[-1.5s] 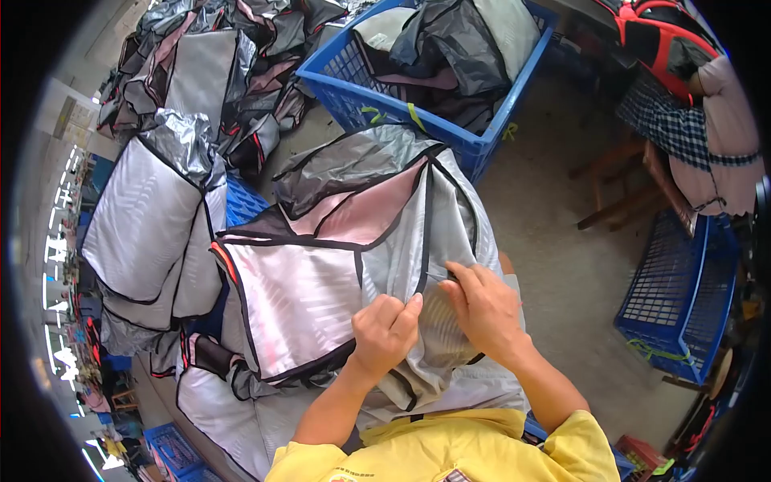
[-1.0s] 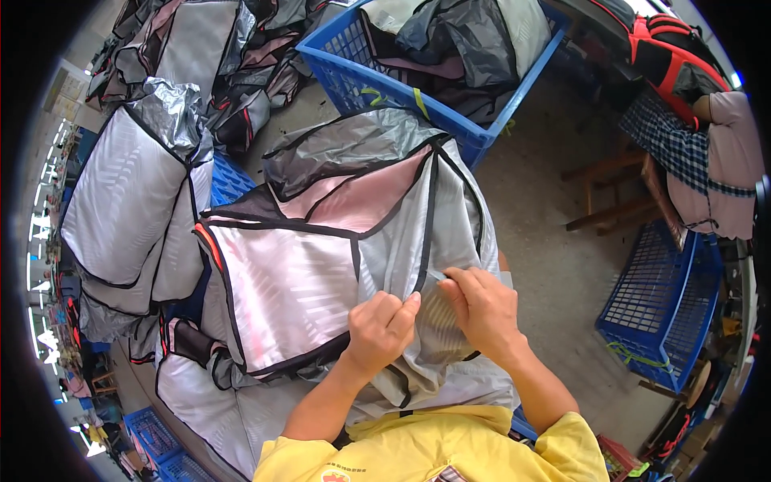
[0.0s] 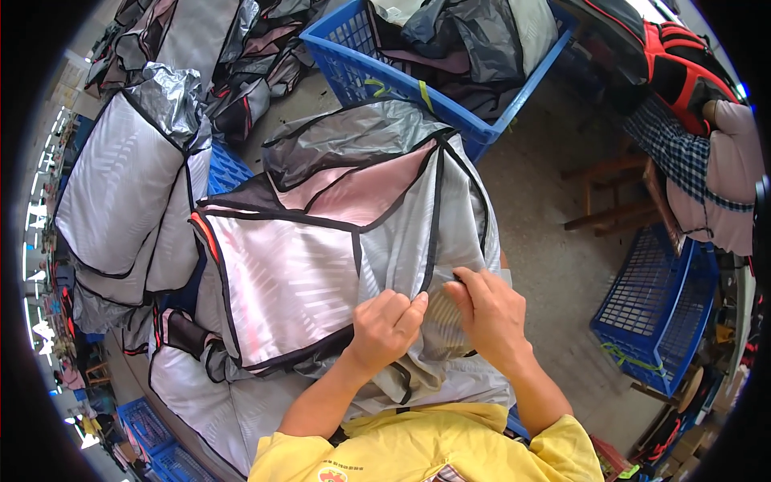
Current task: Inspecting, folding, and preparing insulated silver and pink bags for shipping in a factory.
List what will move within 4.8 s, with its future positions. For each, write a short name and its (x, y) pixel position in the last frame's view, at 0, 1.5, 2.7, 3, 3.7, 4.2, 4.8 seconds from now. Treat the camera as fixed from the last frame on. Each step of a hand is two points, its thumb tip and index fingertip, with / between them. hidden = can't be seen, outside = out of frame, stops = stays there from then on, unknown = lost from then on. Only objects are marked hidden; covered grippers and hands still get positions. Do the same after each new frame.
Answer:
silver and pink insulated bag: (361, 241) (353, 241) (361, 243) (370, 246) (362, 253) (366, 266) (357, 270)
small black thread snips: (458, 278) (431, 244) (449, 287) (434, 313) (560, 294) (424, 299) (430, 285)
left hand: (417, 303)/(422, 301) (392, 276)/(401, 259) (373, 259)/(349, 258) (337, 267)/(346, 272) (372, 335)/(372, 329) (391, 382)/(392, 376) (400, 365)/(392, 359)
right hand: (448, 285)/(459, 275) (415, 255)/(437, 234) (441, 289)/(456, 291) (423, 315)/(441, 316) (515, 293)/(523, 273) (424, 311)/(438, 292) (426, 293)/(440, 284)

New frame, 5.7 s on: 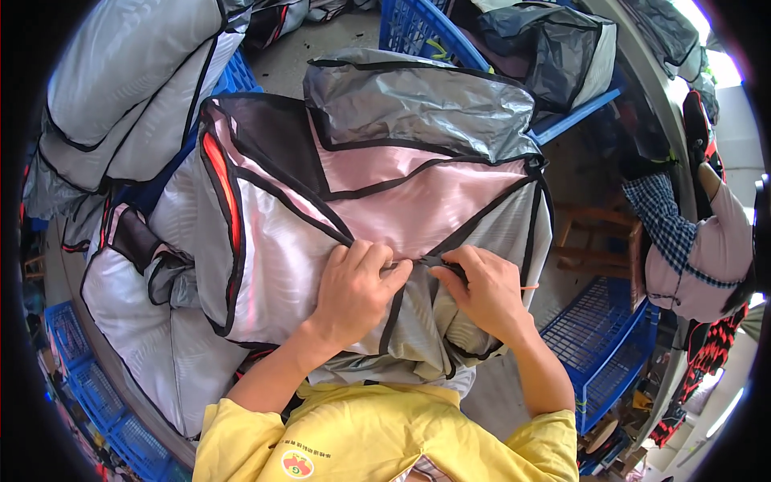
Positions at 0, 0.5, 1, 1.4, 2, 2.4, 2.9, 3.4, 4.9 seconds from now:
small black thread snips: (443, 263) (445, 265) (440, 266) (442, 266) (448, 260) (494, 247) (550, 231) (599, 215) (584, 231)
left hand: (389, 281)/(405, 266) (392, 283)/(405, 267) (393, 287)/(407, 269) (392, 285)/(406, 268) (393, 283)/(404, 268) (388, 276)/(401, 265) (385, 271)/(398, 261) (387, 274)/(400, 263) (213, 180)/(198, 199)
right hand: (437, 271)/(454, 262) (438, 274)/(455, 262) (436, 276)/(452, 267) (437, 272)/(452, 265) (439, 266)/(454, 259) (637, 343)/(628, 280) unknown

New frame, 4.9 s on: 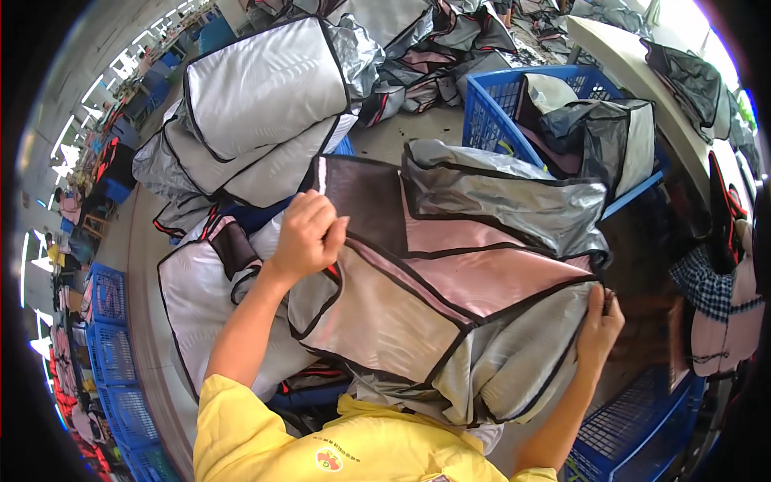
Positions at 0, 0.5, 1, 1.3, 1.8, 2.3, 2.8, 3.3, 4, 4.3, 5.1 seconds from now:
silver and pink insulated bag: (458, 271) (447, 260) (450, 260) (460, 258) (451, 248) (467, 252) (490, 254) (472, 255) (497, 263) (455, 267) (451, 285)
small black thread snips: (608, 296) (597, 303) (577, 309) (599, 303) (547, 300) (538, 317) (540, 318) (551, 321) (578, 278) (536, 364) hidden
left hand: (343, 217)/(329, 226) (335, 305)/(318, 290) (313, 287)/(316, 290) (329, 193)/(328, 223) (271, 292)/(271, 303) (399, 251)/(411, 245) (457, 185)/(452, 175) (478, 132)/(473, 127) (470, 208)/(459, 198) (450, 315)/(457, 301) (421, 295)/(425, 289)
right hand: (599, 287)/(591, 294) (591, 297)/(588, 295) (574, 311)/(575, 311) (592, 296)/(584, 300) (537, 296)/(542, 290) (529, 316)/(540, 307) (530, 317)/(544, 308) (542, 318)/(547, 317) (574, 279)/(588, 256) (533, 367)/(534, 350) (495, 388)/(498, 373)

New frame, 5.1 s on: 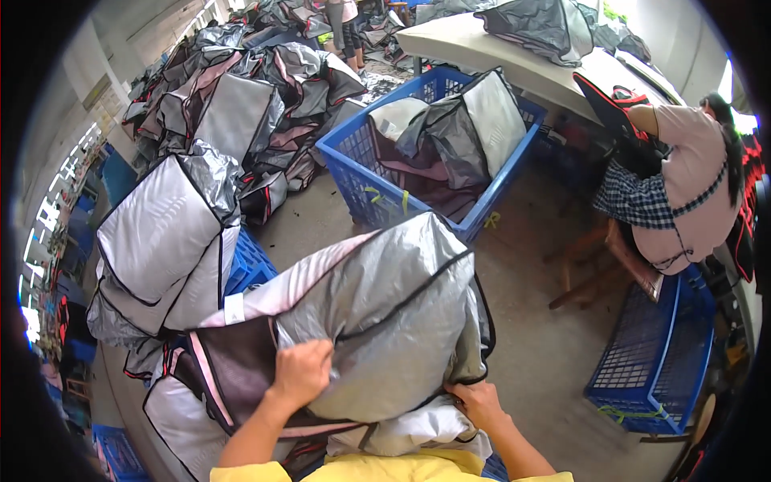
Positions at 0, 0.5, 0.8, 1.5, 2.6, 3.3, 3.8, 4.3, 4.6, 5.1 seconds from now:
silver and pink insulated bag: (355, 337) (351, 352) (343, 349) (356, 333) (365, 252) (413, 133) (422, 172) (440, 171) (404, 163) (404, 163)
small black thread snips: hidden hidden hidden (492, 373) (558, 249) (495, 136) (485, 155) hidden hidden hidden
left hand: (329, 356)/(328, 351) (343, 357)/(344, 349) (346, 358)/(347, 350) (331, 365)/(325, 350) (166, 203)/(167, 201) (391, 103)/(376, 79) (446, 167)/(443, 159) (402, 169)/(404, 162) (254, 256)/(252, 253) (139, 260)/(141, 278)
right hand: (454, 402)/(447, 389) (468, 384)/(464, 379) (476, 382)/(466, 374) (470, 373)/(500, 352) (533, 240)/(533, 258) (477, 119)/(476, 117) (477, 156)/(475, 148) (478, 182)/(477, 182) (553, 192)/(545, 196) (530, 340)/(530, 347)

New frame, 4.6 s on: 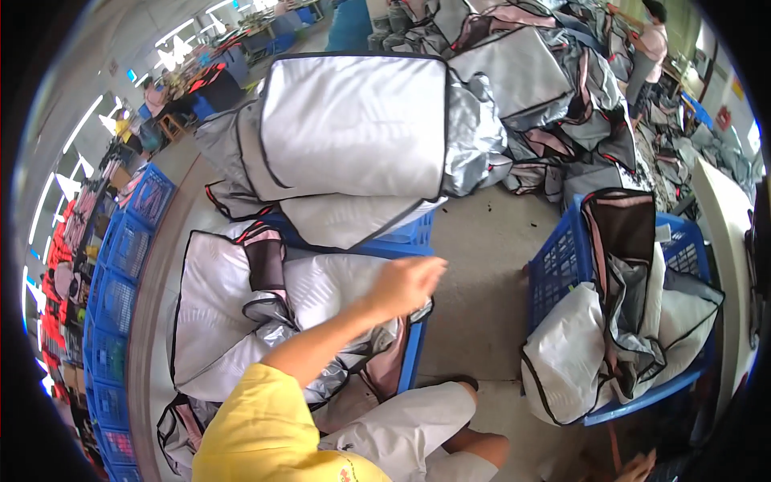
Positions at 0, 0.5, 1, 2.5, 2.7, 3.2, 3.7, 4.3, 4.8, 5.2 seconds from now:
silver and pink insulated bag: (359, 127) (396, 120) (429, 240) (477, 359) (477, 356) (472, 361) (484, 405) (478, 404) (482, 401) (482, 398)
left hand: (446, 271)/(449, 263) (316, 130)/(304, 144) (268, 335)/(228, 321) (472, 479)/(453, 465) (480, 478)/(458, 446) (492, 463)/(460, 449) outside outside outside outside
right hand: (649, 467)/(644, 459) outside outside/(566, 474) (529, 457)/(532, 451) (516, 450)/(518, 444) (505, 445)/(503, 441) outside outside outside outside

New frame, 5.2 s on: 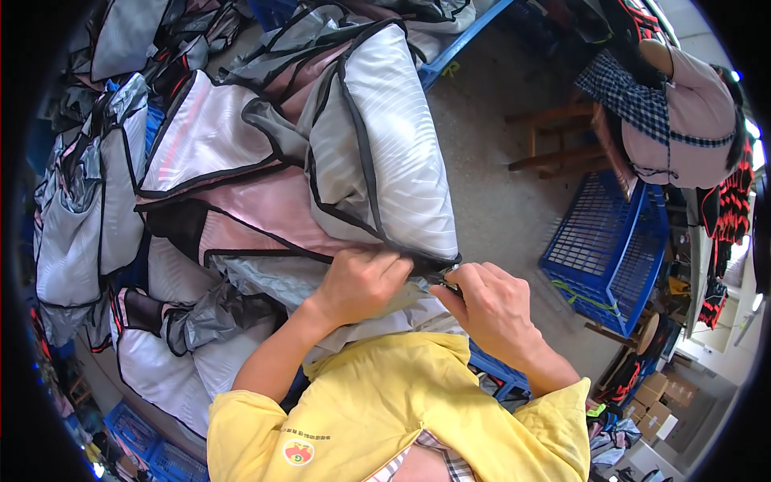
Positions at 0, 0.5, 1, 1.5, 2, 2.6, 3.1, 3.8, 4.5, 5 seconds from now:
silver and pink insulated bag: (323, 159) (323, 159) (323, 159) (324, 158) (318, 167) (308, 173) (295, 169) (300, 171) (303, 138) (274, 229)
small black thread snips: (443, 283) (436, 280) (435, 279) (427, 280) (423, 279) (453, 274) (508, 258) (487, 246) (441, 149) (407, 90)
left hand: (399, 276)/(402, 267) (399, 269)/(400, 264) (398, 274)/(401, 267) (401, 270)/(399, 266) (395, 282)/(397, 272) (393, 277)/(393, 269) (374, 260)/(371, 257) (290, 125)/(290, 124) (254, 307)/(220, 237) (404, 372)/(402, 347)
right hand: (438, 292)/(459, 286) (430, 287)/(452, 286) (431, 286)/(452, 284) (422, 288)/(442, 286) (421, 286)/(440, 284) (450, 277)/(457, 267) (486, 243)/(471, 242) (477, 230)/(460, 218) (401, 211)/(383, 211) (393, 76)/(374, 85)

